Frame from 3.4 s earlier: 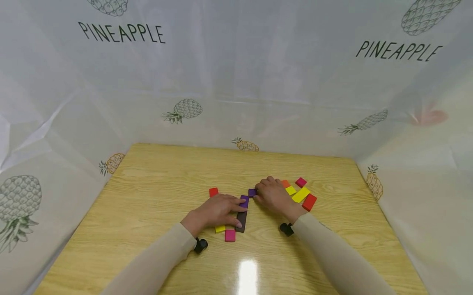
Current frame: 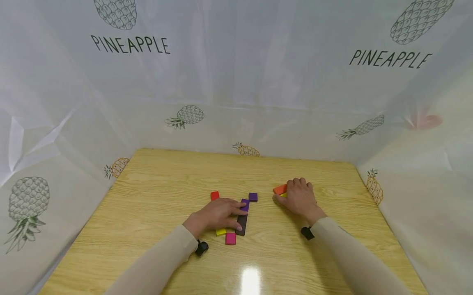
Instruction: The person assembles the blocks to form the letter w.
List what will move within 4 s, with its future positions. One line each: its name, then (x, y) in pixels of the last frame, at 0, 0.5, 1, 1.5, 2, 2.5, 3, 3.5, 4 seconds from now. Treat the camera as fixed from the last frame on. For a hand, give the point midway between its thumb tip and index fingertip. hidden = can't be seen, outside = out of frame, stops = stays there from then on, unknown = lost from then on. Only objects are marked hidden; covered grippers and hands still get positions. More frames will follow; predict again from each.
orange rectangular block: (280, 189) (279, 192) (278, 192) (271, 198) (264, 210) stops
right hand: (285, 197) (283, 196) (283, 197) (275, 202) (266, 213) stops

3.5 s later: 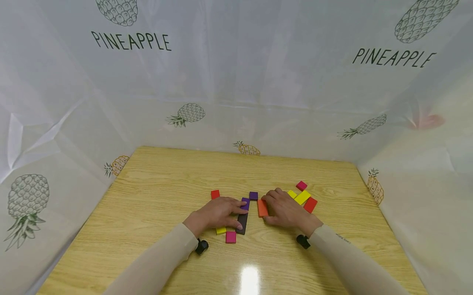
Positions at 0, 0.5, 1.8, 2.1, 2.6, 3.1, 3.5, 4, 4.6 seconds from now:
shorter yellow block: (292, 193) (292, 193) (287, 197) (287, 197) (282, 199) (276, 216) (268, 228) stops
right hand: (264, 211) (264, 210) (293, 203) (294, 203) (287, 204) (280, 219) (271, 231) stops

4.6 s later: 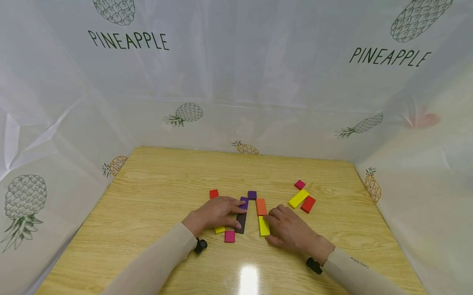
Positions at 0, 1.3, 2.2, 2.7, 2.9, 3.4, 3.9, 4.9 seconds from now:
right hand: (267, 231) (267, 230) (270, 226) (276, 223) (277, 223) (281, 221) (297, 215) (309, 194)

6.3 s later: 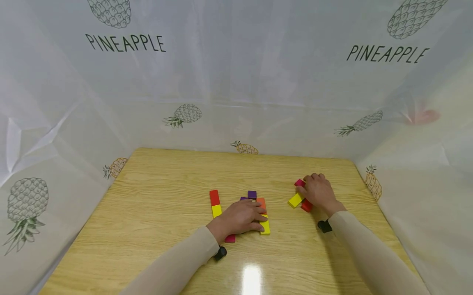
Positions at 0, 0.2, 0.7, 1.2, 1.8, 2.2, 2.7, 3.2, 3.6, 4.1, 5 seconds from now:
pink square block: (299, 184) (299, 183) (289, 186) (279, 214) (277, 233) (276, 237) stops
right hand: (305, 186) (306, 187) (295, 191) (284, 218) (281, 237) (280, 242) (279, 244) (279, 243) (279, 243) (278, 244) (297, 210)

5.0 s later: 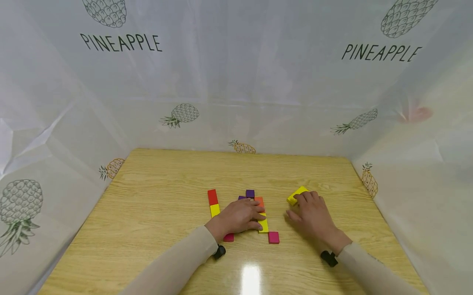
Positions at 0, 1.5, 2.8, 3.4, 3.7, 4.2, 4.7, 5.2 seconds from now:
long yellow block: (296, 194) (296, 194) (292, 200) (288, 211) (285, 216) (284, 219) stops
right hand: (295, 208) (302, 202) (297, 206) (292, 216) (289, 220) (288, 224) stops

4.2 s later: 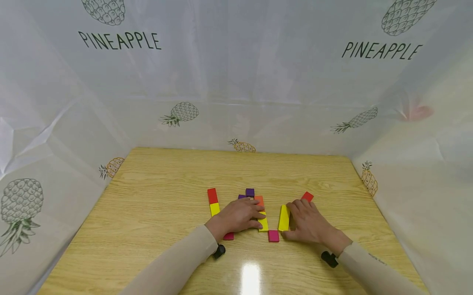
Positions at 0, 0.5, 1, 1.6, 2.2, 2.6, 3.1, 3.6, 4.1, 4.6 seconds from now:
red rectangular block: (307, 197) (307, 197) (307, 197) (307, 197) (307, 197) (307, 197) (305, 200) (305, 200) (299, 195) (290, 194)
right hand: (288, 222) (287, 223) (287, 223) (287, 223) (295, 207) (308, 201) (312, 207) (312, 206) (307, 200) (297, 198)

